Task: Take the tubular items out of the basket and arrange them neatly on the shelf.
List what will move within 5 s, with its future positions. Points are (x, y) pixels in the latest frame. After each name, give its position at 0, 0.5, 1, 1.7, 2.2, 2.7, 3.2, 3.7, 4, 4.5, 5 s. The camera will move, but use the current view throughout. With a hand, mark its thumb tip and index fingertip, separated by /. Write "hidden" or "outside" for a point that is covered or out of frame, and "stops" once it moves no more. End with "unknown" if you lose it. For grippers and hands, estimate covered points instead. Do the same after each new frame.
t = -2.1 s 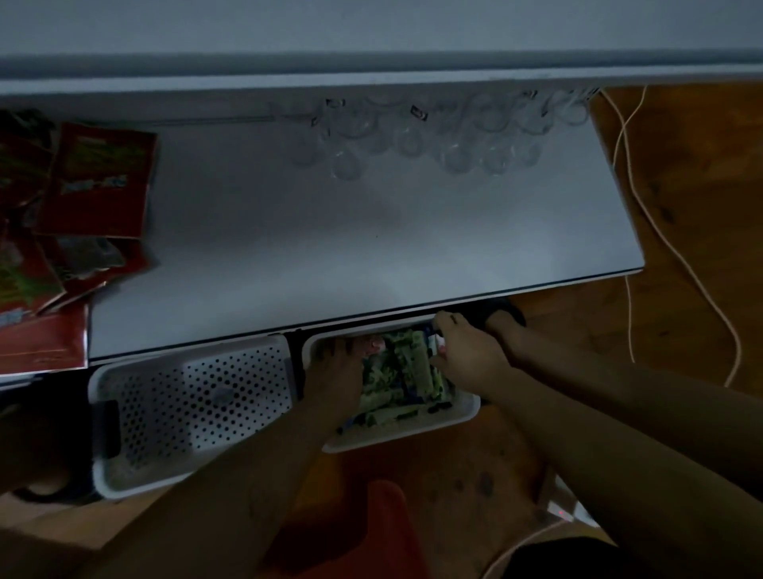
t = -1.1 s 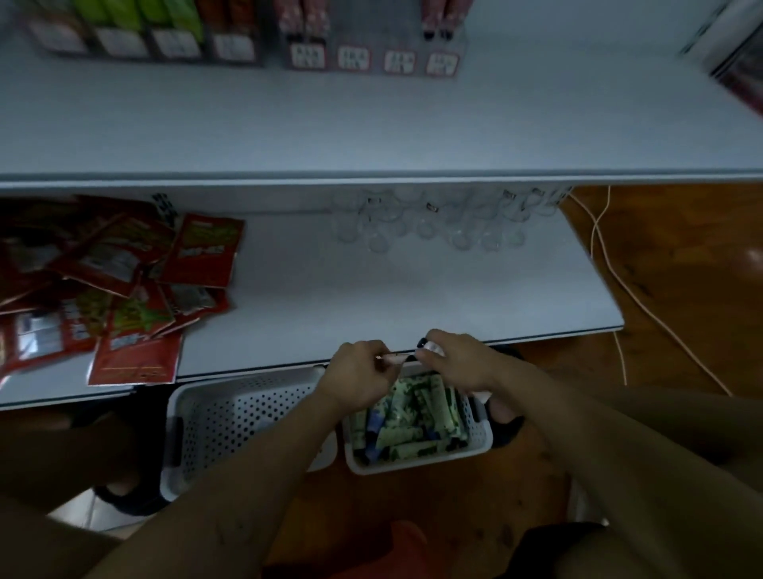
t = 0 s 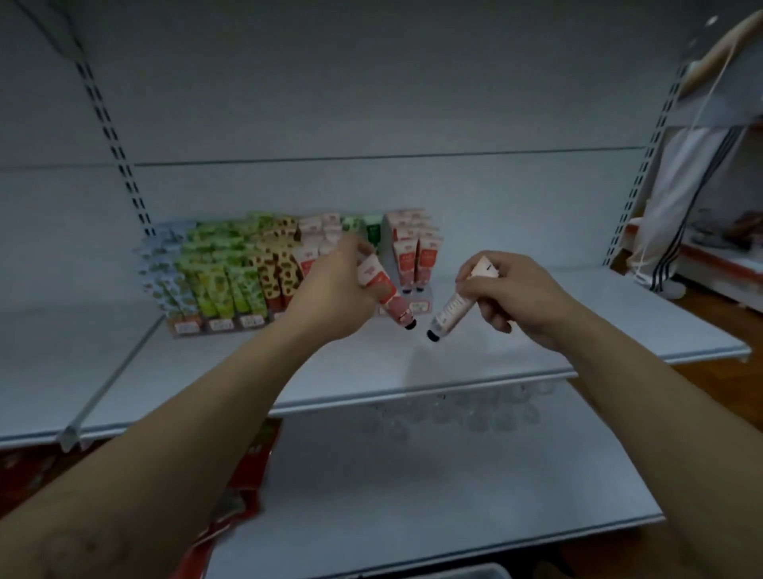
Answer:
pink tube with black cap: (387, 293) (404, 256) (411, 272) (418, 274) (414, 270) (411, 270) (411, 273) stops
pink tube with black cap: (461, 301) (443, 257) (438, 269) (430, 273) (428, 271) (434, 269) (427, 273) stops
left hand: (388, 279)/(379, 255) (413, 243)/(409, 234) (419, 263)/(418, 253) (420, 252)/(427, 243) (408, 255)/(408, 254) (401, 264)/(403, 265) (410, 254)/(410, 253) (391, 273)/(390, 261) (385, 351)/(379, 324) (400, 572)/(393, 538) outside
right hand: (461, 293)/(460, 288) (443, 245)/(450, 239) (449, 251)/(447, 248) (440, 250)/(436, 253) (432, 250)/(428, 254) (439, 256)/(439, 262) (429, 256)/(420, 257) (425, 283)/(440, 238) (398, 365)/(405, 335) outside/(445, 539) outside

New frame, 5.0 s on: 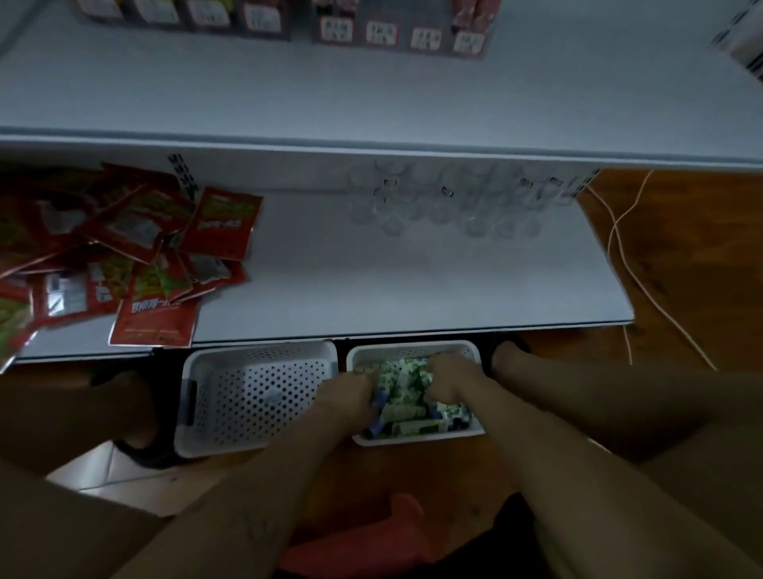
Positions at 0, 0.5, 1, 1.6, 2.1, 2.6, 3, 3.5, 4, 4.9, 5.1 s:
green and blue patterned tube: hidden hidden hidden (383, 332) (365, 128) outside outside outside outside outside outside
green and blue patterned tube: hidden (440, 383) (441, 377) (420, 338) (440, 134) outside outside outside outside outside outside
left hand: (374, 401)/(365, 394) (390, 412)/(393, 390) (393, 403)/(398, 382) (393, 348)/(396, 333) (400, 92)/(360, 87) outside outside outside outside outside outside
right hand: (431, 391)/(437, 379) (446, 405)/(436, 375) (457, 399)/(442, 384) (412, 329)/(425, 345) (443, 83)/(448, 93) outside outside outside outside outside outside

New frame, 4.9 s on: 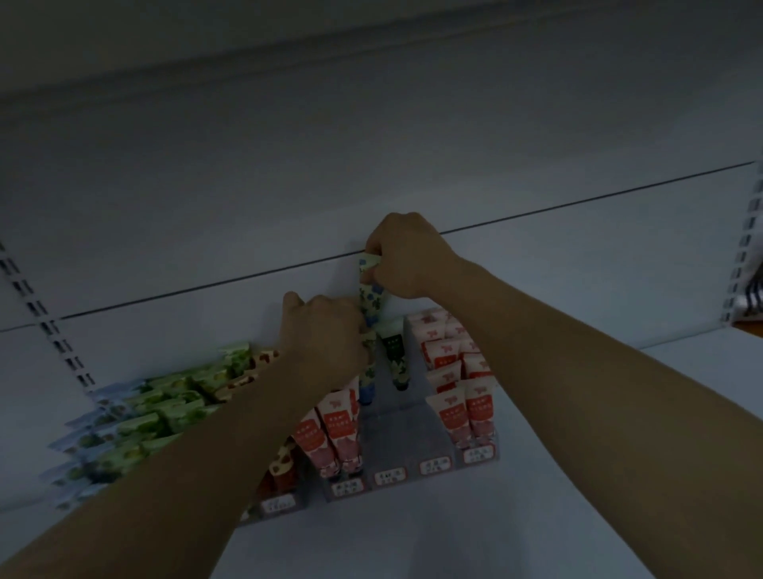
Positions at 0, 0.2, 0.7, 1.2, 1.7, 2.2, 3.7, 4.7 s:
green and blue patterned tube: (367, 365) (359, 368) (359, 368) (359, 368) (359, 368) (359, 368) (344, 365) (349, 360)
green and blue patterned tube: (371, 290) (382, 283) (369, 305) (357, 312) (362, 322) (364, 336) (368, 371) (364, 371)
left hand: (368, 338)/(354, 335) (365, 296)/(352, 319) (352, 331)/(362, 327) (339, 330)/(348, 330) (330, 341)/(348, 344) (333, 341)/(335, 343) (348, 337)/(348, 338) (335, 334)/(343, 331)
right hand: (367, 271)/(386, 263) (375, 256)/(397, 258) (367, 291)/(380, 290) (352, 316)/(365, 320) (364, 329)/(353, 319) (371, 340)/(372, 334) (350, 357)/(373, 343) (382, 350)/(388, 351)

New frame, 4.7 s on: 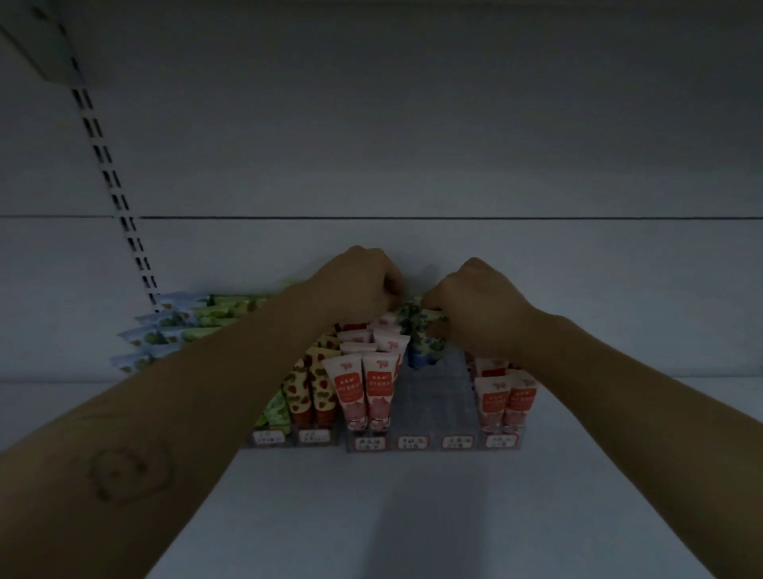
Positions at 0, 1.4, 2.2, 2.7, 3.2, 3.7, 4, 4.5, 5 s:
green and blue patterned tube: (402, 322) (406, 341) (404, 344) (406, 349) (405, 352) (404, 349) (408, 342) stops
left hand: (397, 294)/(404, 293) (398, 297)/(400, 300) (399, 298)/(405, 299) (397, 302)/(404, 299) (398, 301)/(397, 303) (397, 295)/(397, 297) (388, 297)/(394, 282) outside/(419, 578) outside
right hand: (440, 320)/(449, 323) (407, 309)/(414, 307) (405, 309)/(419, 305) (408, 304)/(410, 312) (411, 328)/(408, 308) (412, 312)/(416, 298) (426, 325)/(427, 258) outside/(434, 556) outside

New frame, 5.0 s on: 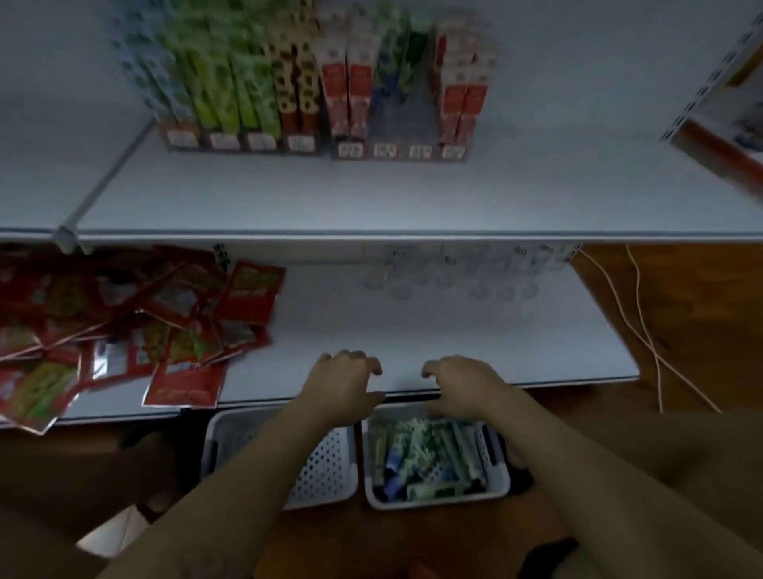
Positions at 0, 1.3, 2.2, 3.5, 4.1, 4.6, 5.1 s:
green and blue patterned tube: hidden hidden (459, 301) outside (387, 16) (396, 16) (389, 55)
green and blue patterned tube: hidden hidden (470, 323) (411, 24) (410, 46) (410, 49) (403, 63)
left hand: (387, 391)/(381, 365) (404, 454)/(397, 456) (471, 312)/(455, 313) outside outside (417, 6)/outside (406, 43)/(393, 24)
right hand: (422, 404)/(422, 372) (416, 451)/(417, 450) (474, 315)/(464, 314) outside (416, 37)/(425, 17) (413, 21)/(419, 23) (415, 23)/(426, 13)

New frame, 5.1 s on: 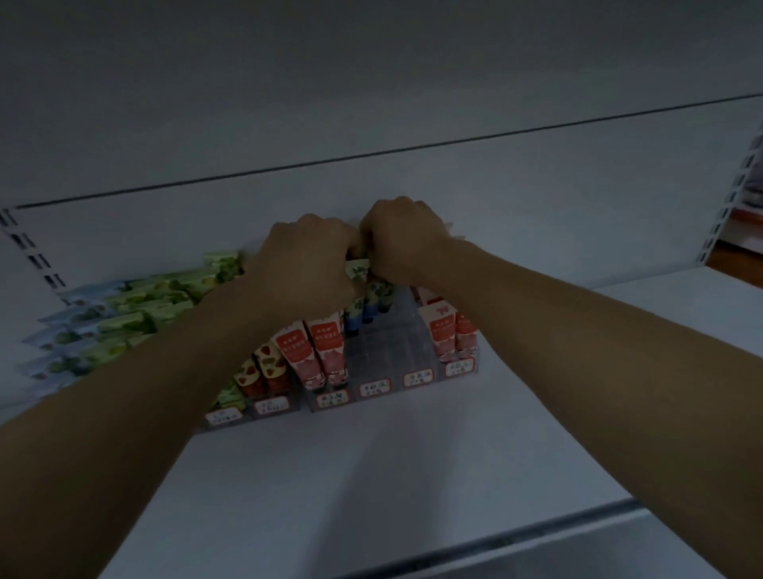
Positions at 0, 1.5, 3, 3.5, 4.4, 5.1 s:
green and blue patterned tube: (374, 294) (372, 279) (368, 275) (372, 281) (372, 281) hidden
left hand: (372, 279)/(354, 262) (345, 263)/(335, 255) (342, 264)/(334, 267) (339, 277)/(332, 269) outside outside
right hand: (379, 250)/(387, 247) (374, 271)/(383, 259) (370, 285)/(375, 265) (373, 275)/(359, 244) outside outside

